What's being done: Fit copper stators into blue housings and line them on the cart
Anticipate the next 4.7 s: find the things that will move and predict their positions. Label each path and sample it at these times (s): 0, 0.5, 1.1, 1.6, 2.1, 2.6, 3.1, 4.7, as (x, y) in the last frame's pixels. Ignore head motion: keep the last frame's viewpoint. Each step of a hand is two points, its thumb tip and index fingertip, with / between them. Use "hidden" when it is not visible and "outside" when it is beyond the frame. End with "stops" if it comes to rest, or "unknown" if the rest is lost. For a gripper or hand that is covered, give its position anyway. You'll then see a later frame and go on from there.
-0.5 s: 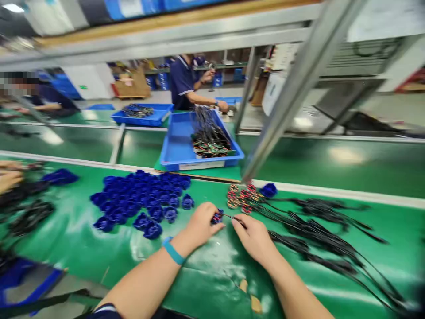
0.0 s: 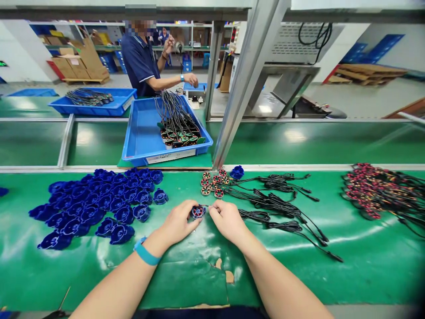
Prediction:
blue housing with wired copper stator: (198, 212) (199, 213) (197, 212) (197, 213) (197, 214) (197, 214) (198, 214) (304, 207)
left hand: (199, 220)/(200, 208) (202, 221)/(202, 209) (203, 219)/(202, 209) (203, 220)/(201, 210) (203, 222)/(201, 211) (201, 223)/(200, 209) (202, 222)/(201, 209) (185, 212)/(176, 194)
right hand: (210, 206)/(214, 216) (205, 212)/(206, 222) (200, 208)/(203, 220) (199, 212)/(204, 223) (197, 214)/(207, 223) (200, 209)/(202, 208) (202, 208)/(201, 209) (330, 221)/(313, 210)

